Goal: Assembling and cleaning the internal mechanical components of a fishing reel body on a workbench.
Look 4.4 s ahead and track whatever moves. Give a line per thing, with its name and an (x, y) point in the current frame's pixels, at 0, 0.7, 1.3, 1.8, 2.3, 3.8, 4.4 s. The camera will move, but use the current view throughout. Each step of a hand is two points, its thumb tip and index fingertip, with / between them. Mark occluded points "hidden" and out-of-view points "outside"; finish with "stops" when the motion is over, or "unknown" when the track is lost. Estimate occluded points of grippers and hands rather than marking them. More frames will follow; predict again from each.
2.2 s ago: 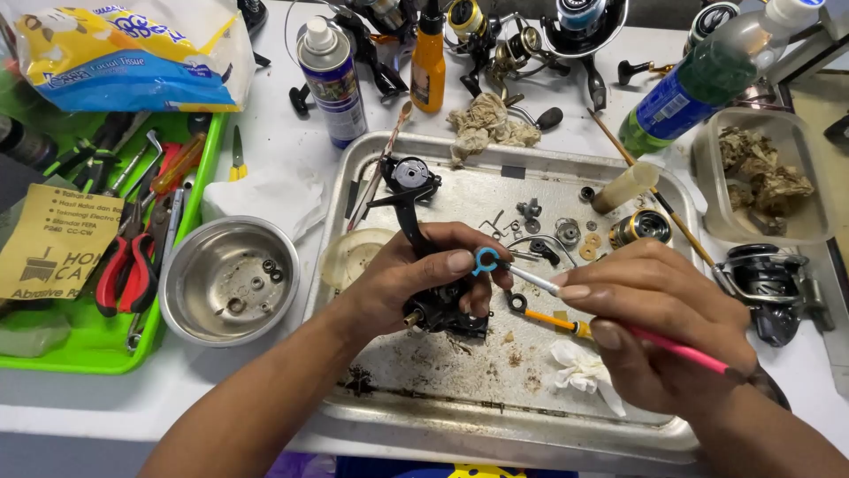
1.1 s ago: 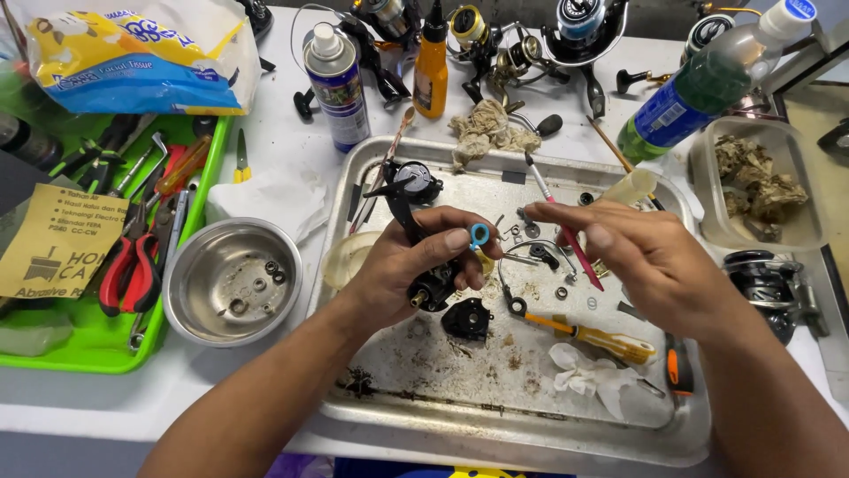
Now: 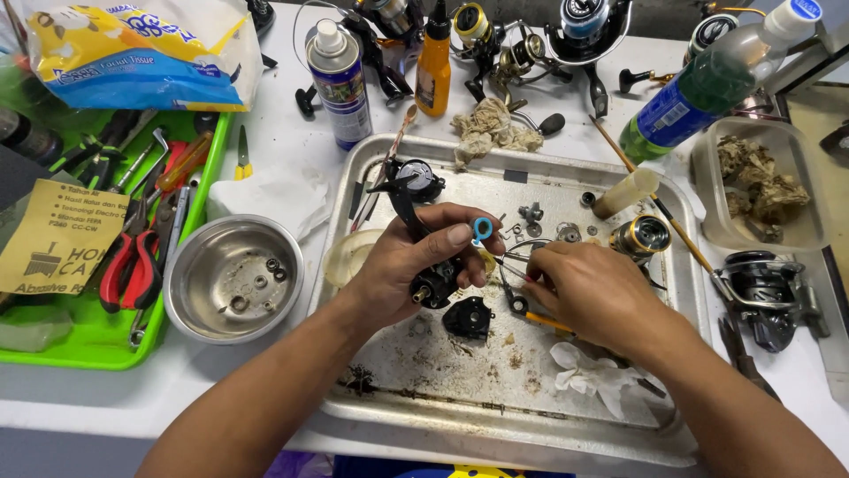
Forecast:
black fishing reel body: (431, 266) (432, 268) (433, 267) (432, 268) (432, 268) (444, 275) (450, 281)
small blue ring part: (483, 228) (487, 234) (488, 234) (488, 235) (488, 235) (501, 248) (511, 256)
left hand: (465, 231)/(493, 222) (470, 236)/(497, 223) (471, 239)/(497, 224) (470, 239)/(496, 223) (471, 238)/(496, 223) (492, 261)/(502, 227) (503, 270)/(509, 242)
right hand: (534, 286)/(533, 281) (529, 284)/(528, 270) (524, 284)/(535, 272) (524, 282)/(528, 268) (528, 284)/(524, 265) (507, 267)/(518, 251) (520, 253)/(524, 260)

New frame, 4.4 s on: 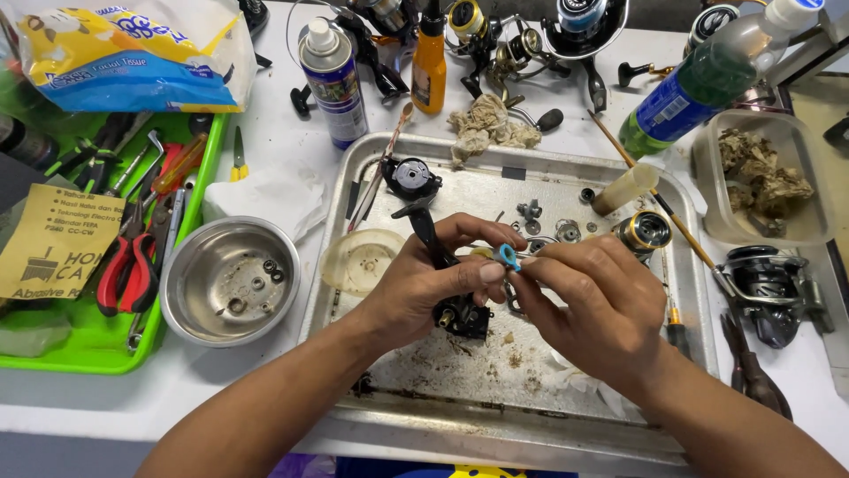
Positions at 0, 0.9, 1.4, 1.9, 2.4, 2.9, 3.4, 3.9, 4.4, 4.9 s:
black fishing reel body: (447, 281) (447, 281) (449, 282) (446, 276) (447, 267) (471, 273) stops
small blue ring part: (508, 256) (508, 256) (511, 259) (524, 258) (537, 257) (545, 265) (531, 285) (519, 287) (516, 285) (502, 282)
left hand: (500, 270)/(506, 241) (501, 269)/(507, 245) (503, 276)/(511, 248) (465, 207)/(487, 247) (446, 217)/(465, 236) (463, 225)/(478, 239) (476, 244)/(472, 254) (476, 243)/(492, 255) (469, 242)/(457, 252) (465, 240)/(456, 248)
right hand: (517, 253)/(521, 260) (526, 251)/(527, 255) (532, 249)/(528, 263) (546, 248)/(537, 261) (547, 265)/(559, 264) (553, 273)/(569, 272) (542, 299)/(553, 294) (529, 301)/(536, 299) (522, 301)/(532, 300) (510, 301)/(519, 299)

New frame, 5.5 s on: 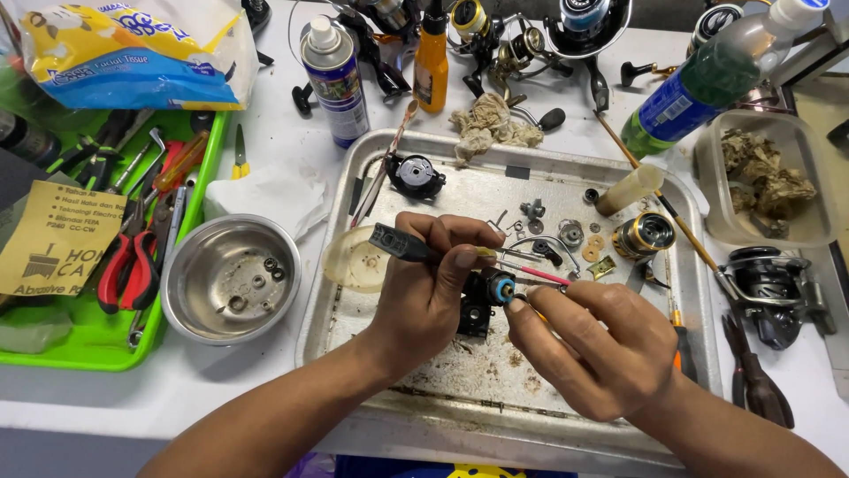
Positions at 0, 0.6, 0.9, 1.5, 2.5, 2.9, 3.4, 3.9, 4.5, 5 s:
black fishing reel body: (474, 280) (473, 282) (472, 282) (470, 283) (472, 279) (477, 281) (479, 274) (481, 274) (485, 269) (480, 263)
small blue ring part: (503, 288) (499, 291) (498, 294) (494, 301) (489, 286) (497, 285) (498, 269) (503, 254) (502, 257) (504, 277)
left hand: (464, 248)/(450, 250) (463, 248)/(451, 248) (463, 247)/(453, 248) (462, 249)/(456, 247) (460, 234)/(464, 240) (473, 264)/(481, 236) (486, 251)/(488, 228) (485, 235)/(488, 240) (487, 245)/(492, 231) (491, 280)/(486, 222)
right hand: (513, 320)/(516, 309) (522, 315)/(511, 310) (522, 323)/(509, 313) (497, 327)/(526, 297) (487, 319)/(512, 291) (496, 314)/(519, 297) (495, 311)/(519, 296) (502, 302)/(524, 297) (508, 294)/(531, 296) (515, 282)/(529, 299)

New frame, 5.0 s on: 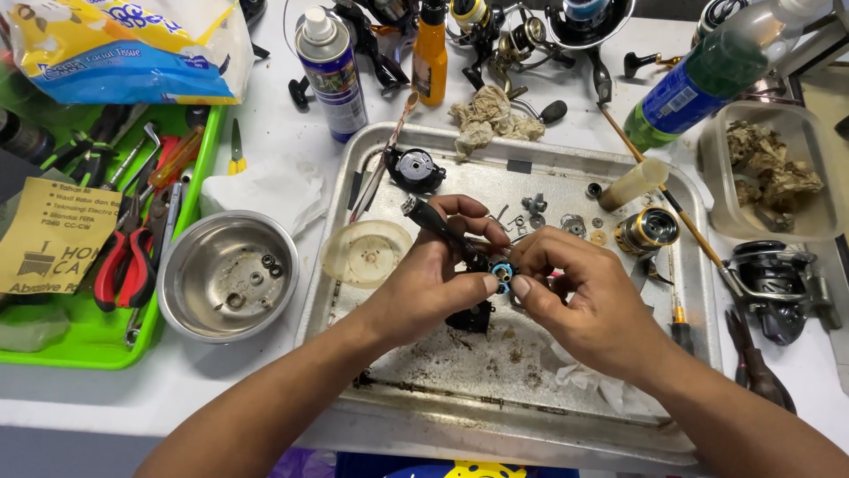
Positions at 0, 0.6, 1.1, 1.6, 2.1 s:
small blue ring part: (501, 274) (501, 285) (511, 263) (503, 243) (503, 246)
left hand: (488, 278)/(484, 218) (499, 297)/(488, 227) (502, 274)/(488, 222) (489, 261)/(482, 216) (490, 263)/(486, 216)
right hand: (513, 279)/(527, 296) (516, 298)/(526, 298) (523, 268)/(539, 287) (508, 283)/(522, 256) (504, 287)/(521, 259)

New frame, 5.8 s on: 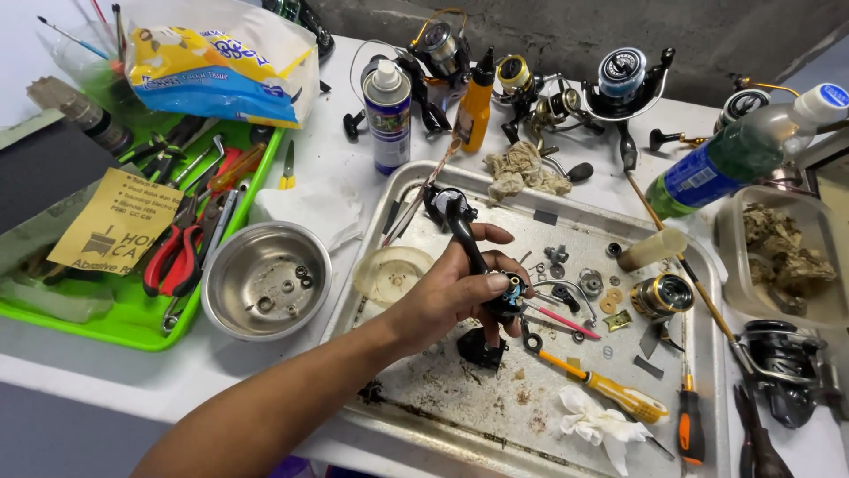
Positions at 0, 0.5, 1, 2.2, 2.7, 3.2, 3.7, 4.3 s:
black fishing reel body: (494, 284) (494, 292) (488, 280) (503, 304) (498, 307) (502, 314) stops
small blue ring part: (512, 288) (512, 299) (504, 288) (527, 321) (526, 323) hidden hidden hidden
left hand: (500, 279)/(509, 238) (502, 288)/(515, 236) (504, 309)/(514, 228) (525, 345)/(529, 262) (520, 346)/(527, 267) stops

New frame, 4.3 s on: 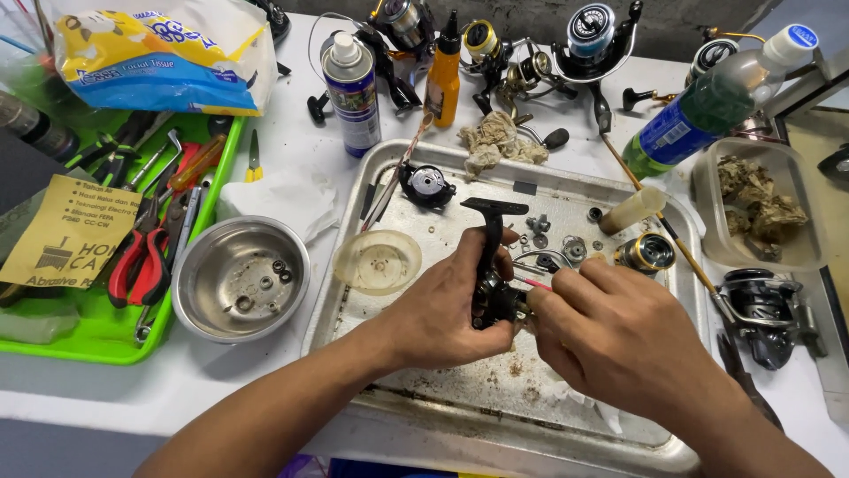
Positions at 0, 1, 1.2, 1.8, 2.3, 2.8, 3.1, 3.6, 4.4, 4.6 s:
right hand: (529, 311)/(548, 309) (525, 305)/(554, 324) (531, 309)/(551, 316) (525, 313)/(553, 316) (529, 312)/(552, 314) (524, 310)/(556, 325) (533, 309)/(555, 325) (529, 305)/(562, 328) (533, 309)/(562, 333) (534, 314)/(557, 321)

